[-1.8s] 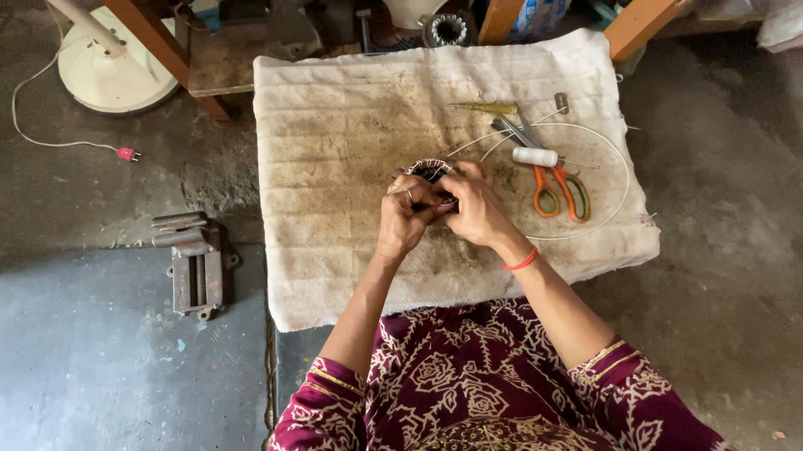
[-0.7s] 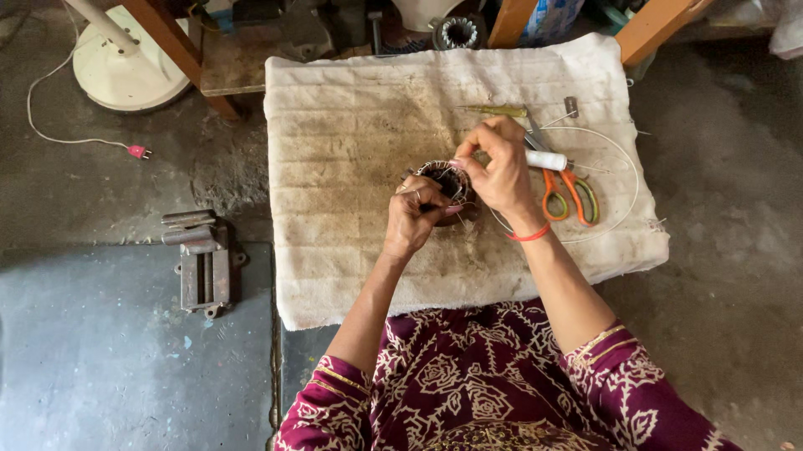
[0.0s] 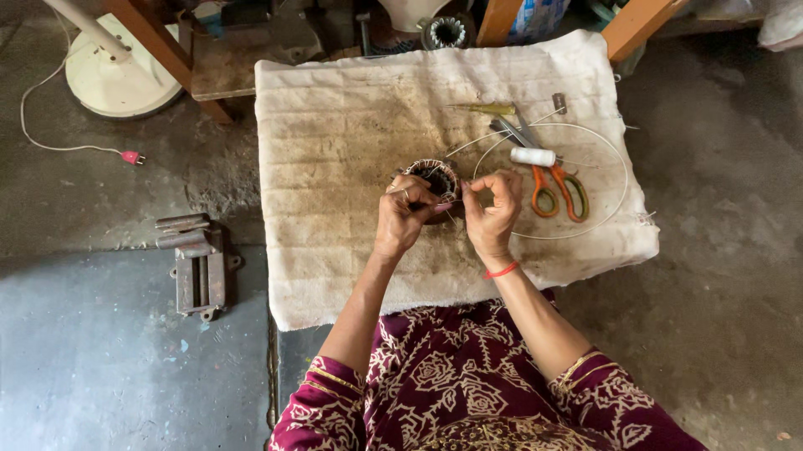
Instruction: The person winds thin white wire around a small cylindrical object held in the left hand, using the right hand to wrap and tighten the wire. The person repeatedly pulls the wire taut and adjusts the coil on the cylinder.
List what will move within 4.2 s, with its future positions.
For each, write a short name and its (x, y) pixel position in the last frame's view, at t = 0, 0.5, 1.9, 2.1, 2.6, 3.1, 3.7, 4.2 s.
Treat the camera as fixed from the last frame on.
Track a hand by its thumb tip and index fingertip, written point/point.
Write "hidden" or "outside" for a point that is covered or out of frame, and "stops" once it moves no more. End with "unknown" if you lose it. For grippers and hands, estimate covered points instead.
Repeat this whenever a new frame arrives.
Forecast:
thin white binding wire: (454, 200) (452, 205) (450, 197) (451, 196) (454, 188) (457, 203) (505, 200) (450, 207)
left hand: (434, 207)/(434, 202) (444, 207)/(435, 201) (442, 207)/(432, 201) (442, 206)/(433, 201) (441, 190)/(429, 185) (443, 204)/(430, 197) stops
right hand: (465, 183)/(478, 190) (460, 204)/(472, 198) (462, 196)/(467, 197) (467, 190)/(468, 193) (465, 188)/(469, 191) (470, 211)/(479, 203) (564, 208)/(570, 200) (455, 213)/(460, 200)

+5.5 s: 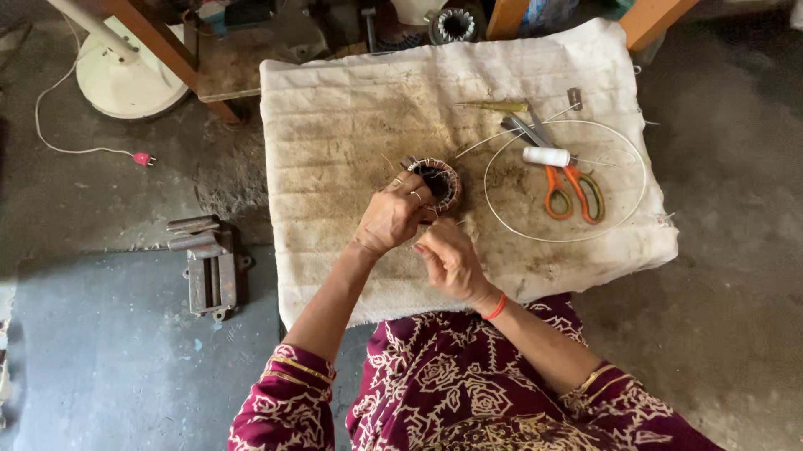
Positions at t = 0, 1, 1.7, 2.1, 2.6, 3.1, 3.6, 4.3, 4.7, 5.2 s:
thin white binding wire: (429, 220) (454, 201) (466, 192) (479, 202) (472, 218) (473, 214) (474, 211) stops
left hand: (429, 215)/(428, 204) (435, 206)/(428, 198) (424, 199)/(426, 197) (430, 200)/(426, 198) (425, 200)/(424, 199) (432, 200)/(425, 198) stops
right hand: (416, 244)/(429, 252) (455, 156)/(457, 172) (501, 184)/(497, 191) (525, 203)/(524, 211) (554, 183)/(550, 177) (518, 225)/(522, 216) (516, 220)/(520, 215) (515, 220)/(520, 205) (519, 220)/(515, 208) (521, 219)/(511, 214)

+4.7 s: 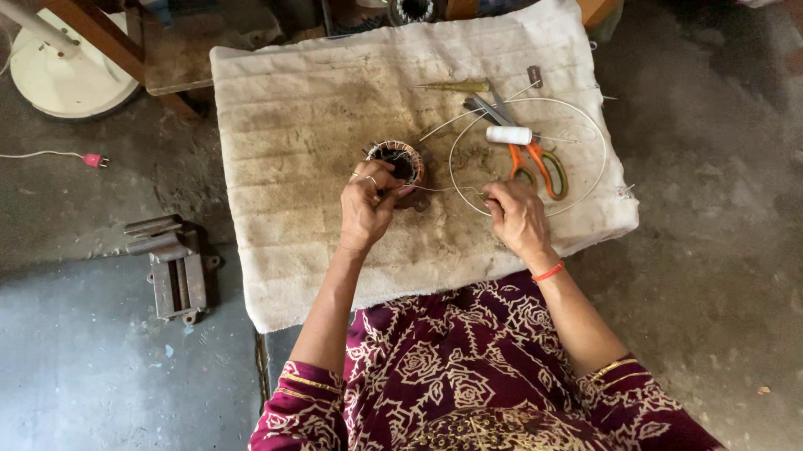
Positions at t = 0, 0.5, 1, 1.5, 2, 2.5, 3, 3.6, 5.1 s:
right hand: (490, 202)/(486, 191) (492, 201)/(482, 197) (496, 216)/(493, 206) (492, 202)/(500, 192) (498, 202)/(500, 199) (495, 203)/(488, 197) (491, 204)/(488, 199) (496, 218)/(481, 202) (497, 198)/(495, 194)

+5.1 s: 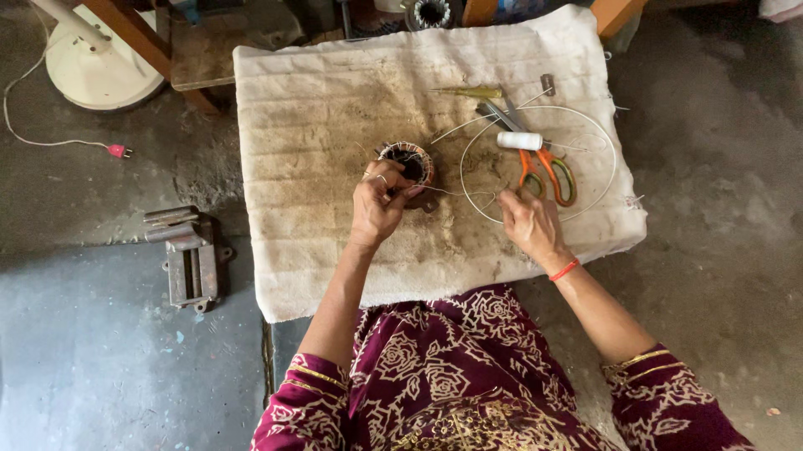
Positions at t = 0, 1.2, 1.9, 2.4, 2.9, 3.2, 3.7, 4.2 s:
thin white binding wire: (454, 193) (450, 185) (454, 191) (470, 180) (444, 182) (435, 183) (434, 188) (431, 181)
right hand: (506, 203)/(503, 199) (488, 195)/(491, 189) (493, 203)/(492, 197) (533, 177)/(527, 174) (477, 185)/(476, 179) (444, 202)/(440, 197) (441, 209)/(433, 206) (441, 204)/(433, 198)

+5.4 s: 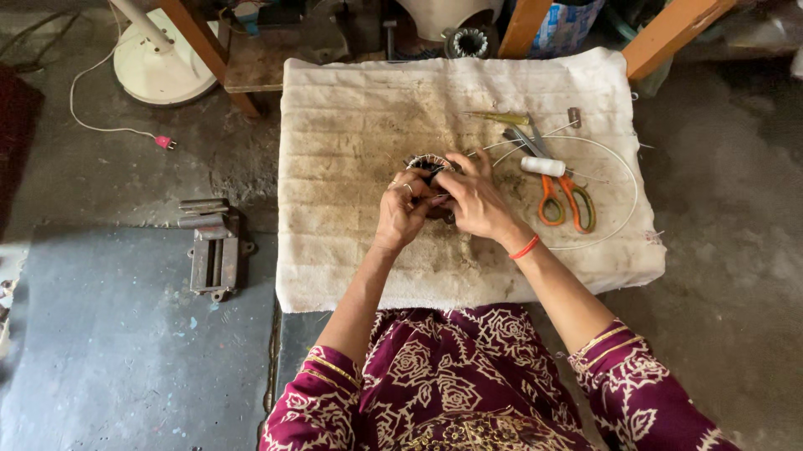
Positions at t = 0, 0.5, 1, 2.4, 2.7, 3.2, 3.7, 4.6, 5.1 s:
right hand: (459, 200)/(440, 185) (457, 193)/(442, 178) (446, 182)/(439, 176) (461, 166)/(471, 170) (463, 168)/(470, 174) (472, 175)/(477, 179) (450, 188)/(458, 189) (449, 211)/(442, 204) (462, 216)/(468, 215)

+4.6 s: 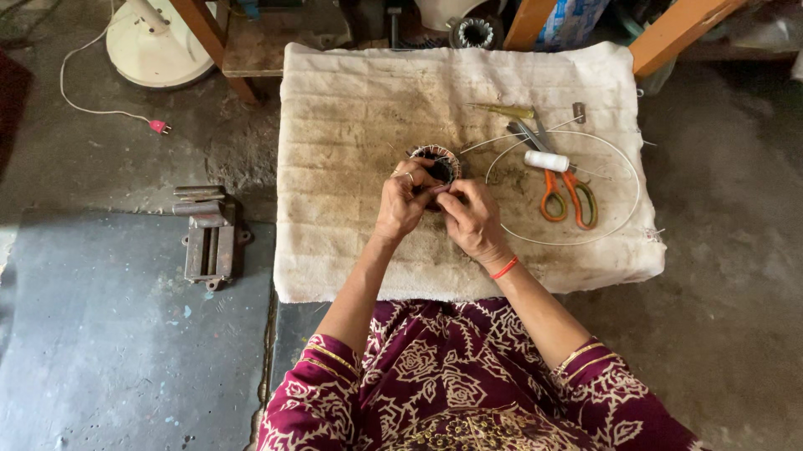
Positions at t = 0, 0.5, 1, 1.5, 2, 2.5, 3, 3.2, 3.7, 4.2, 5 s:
thin white binding wire: (444, 192) (454, 201) (456, 198) (457, 194) (461, 197) (456, 197) (448, 195) (448, 201) (466, 195) (445, 205) (460, 188)
right hand: (448, 204)/(443, 197) (462, 209)/(469, 208) (468, 207)/(469, 207) (466, 201)/(468, 200) (476, 206)/(479, 203) (514, 195)/(518, 192) (458, 198)/(463, 177) (463, 197)/(465, 191) (484, 202)/(486, 205) (458, 212)/(462, 195) (466, 187)/(469, 185)

